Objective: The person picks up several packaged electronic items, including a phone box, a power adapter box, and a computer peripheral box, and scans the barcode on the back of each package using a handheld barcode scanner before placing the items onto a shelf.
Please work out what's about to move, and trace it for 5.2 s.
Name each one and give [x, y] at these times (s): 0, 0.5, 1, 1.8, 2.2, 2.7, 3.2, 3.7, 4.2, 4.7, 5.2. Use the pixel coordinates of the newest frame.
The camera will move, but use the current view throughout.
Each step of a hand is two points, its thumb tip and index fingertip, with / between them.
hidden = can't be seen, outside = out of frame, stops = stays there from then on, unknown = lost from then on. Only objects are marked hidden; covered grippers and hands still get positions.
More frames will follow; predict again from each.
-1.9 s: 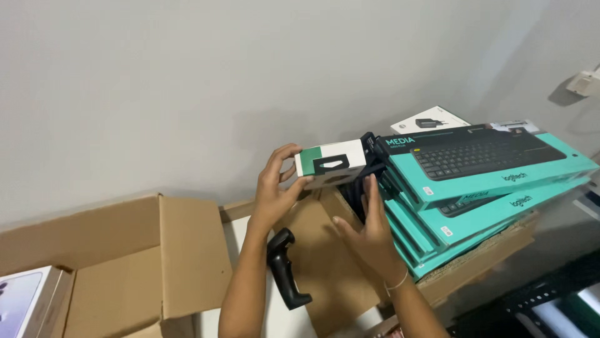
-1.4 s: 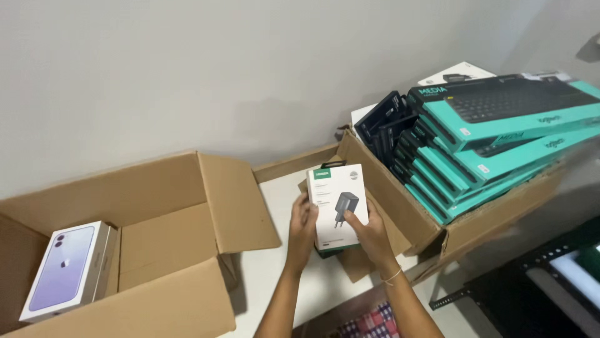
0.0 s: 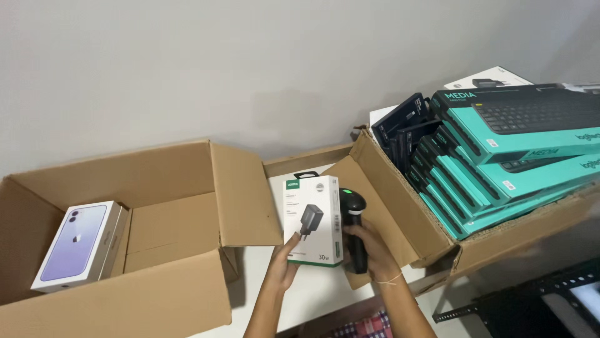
white and green Ugreen charger box: [312, 220] [322, 210] [325, 214] [326, 214] [324, 217] [343, 211] [317, 203] [309, 204] [312, 204] [309, 206] [306, 205]
black handheld barcode scanner: [353, 226] [360, 204] [367, 200] [376, 197] [372, 200] [393, 211] [387, 221] [360, 243] [354, 246] stops
left hand: [296, 232]/[305, 227] [314, 225]/[294, 205] [296, 223]/[305, 217] [286, 223]/[280, 206] [315, 231]/[295, 211] [333, 227]/[315, 210] [308, 221]/[291, 202] stops
right hand: [343, 230]/[342, 225] [341, 212]/[344, 201] [353, 202]/[357, 197] [354, 206]/[363, 189] [352, 207]/[355, 193] [367, 214]/[377, 207] [369, 221]/[373, 218] [361, 232]/[343, 236] [352, 233]/[337, 244] [350, 232]/[333, 241] [350, 236]/[332, 242]

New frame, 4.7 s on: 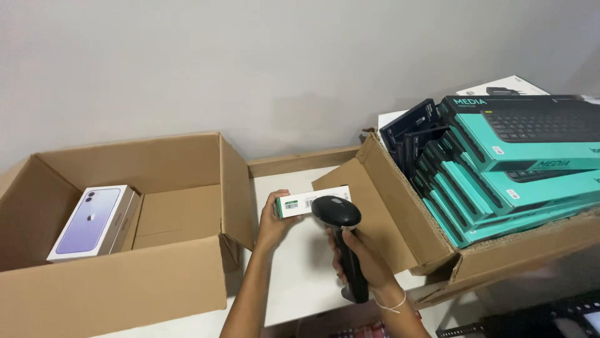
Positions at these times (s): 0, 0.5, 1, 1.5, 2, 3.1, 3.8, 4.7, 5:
white and green Ugreen charger box: [309, 202] [307, 201] [308, 202] [308, 201] [304, 199] [297, 207] [370, 286] outside outside
black handheld barcode scanner: [344, 240] [345, 240] [349, 241] [352, 243] [352, 238] [313, 246] [310, 225] stops
left hand: [303, 218]/[289, 196] [303, 217]/[289, 197] [301, 219]/[288, 198] [299, 219]/[285, 198] [296, 219]/[281, 197] [291, 227]/[277, 217] [313, 302]/[324, 295] outside outside
right hand: [344, 228]/[328, 236] [344, 231]/[326, 237] [346, 232]/[328, 238] [346, 236]/[329, 244] [341, 233]/[332, 245] [308, 233]/[318, 225] [385, 317]/[420, 291] outside outside

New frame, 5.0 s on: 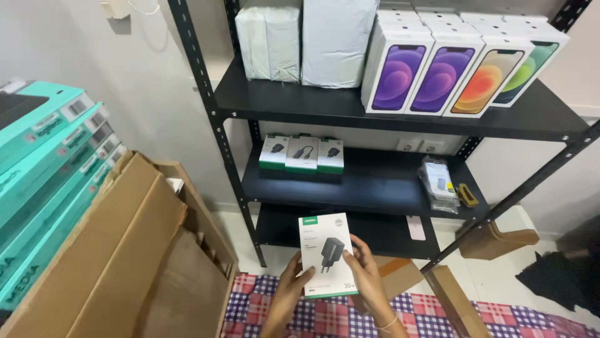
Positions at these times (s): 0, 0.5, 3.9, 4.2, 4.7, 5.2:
white and green Ugreen charger box: [328, 254] [318, 171] hidden hidden hidden hidden
teal Logitech keyboard box: [19, 113] [19, 113] [19, 113] [19, 113] [45, 137] [48, 151]
left hand: [313, 268]/[306, 249] [313, 209]/[310, 200] unknown
right hand: [345, 253]/[347, 236] [333, 212]/[344, 198] outside outside outside outside

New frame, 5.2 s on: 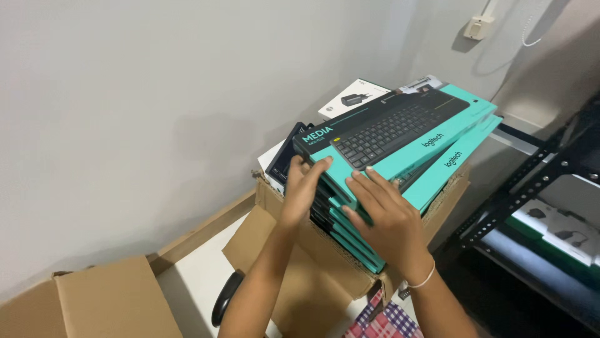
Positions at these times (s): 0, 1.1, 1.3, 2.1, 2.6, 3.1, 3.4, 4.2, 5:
teal Logitech keyboard box: [394, 133] [325, 165] [332, 162] [341, 167] [341, 170] [351, 170] [352, 172] [308, 229] [296, 238]
left hand: [332, 157]/[305, 155] [244, 191]/[242, 173] [245, 184]/[249, 172] [245, 186]/[247, 164] [243, 185]/[249, 165] [248, 188]/[250, 167] [241, 208]/[239, 179] [208, 293]/[203, 276] [237, 324]/[219, 295]
right hand: [347, 206]/[347, 180] [419, 170]/[451, 146] [453, 158]/[484, 149] [472, 173]/[484, 156] [474, 176]/[488, 162] [478, 179]/[493, 163] [478, 189]/[496, 168] [391, 241]/[418, 204] [334, 259]/[376, 236]

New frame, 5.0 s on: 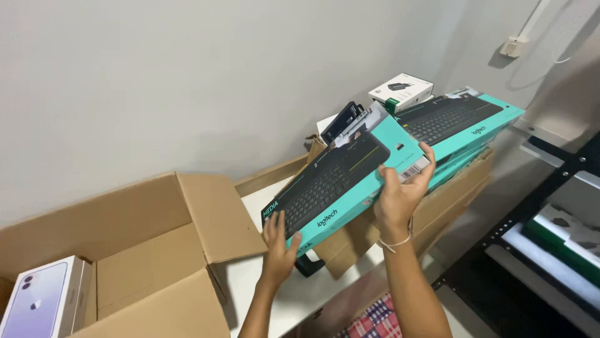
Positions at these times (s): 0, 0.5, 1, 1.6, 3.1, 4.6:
black handheld barcode scanner: [307, 265] [307, 265] [304, 248] [313, 248] [423, 189] [422, 182]
teal Logitech keyboard box: [343, 183] [304, 173] [297, 159] [289, 163] [321, 173] [320, 178]
left hand: [295, 231]/[280, 214] [299, 207]/[284, 190] [293, 194]/[281, 186] [288, 194]/[274, 181] [305, 213]/[300, 190] [306, 214]/[301, 191]
right hand: [384, 167]/[418, 148] [335, 148]/[356, 119] [292, 247]/[304, 224] [301, 248]/[316, 215] [425, 199]/[412, 180] [419, 197]/[404, 168]

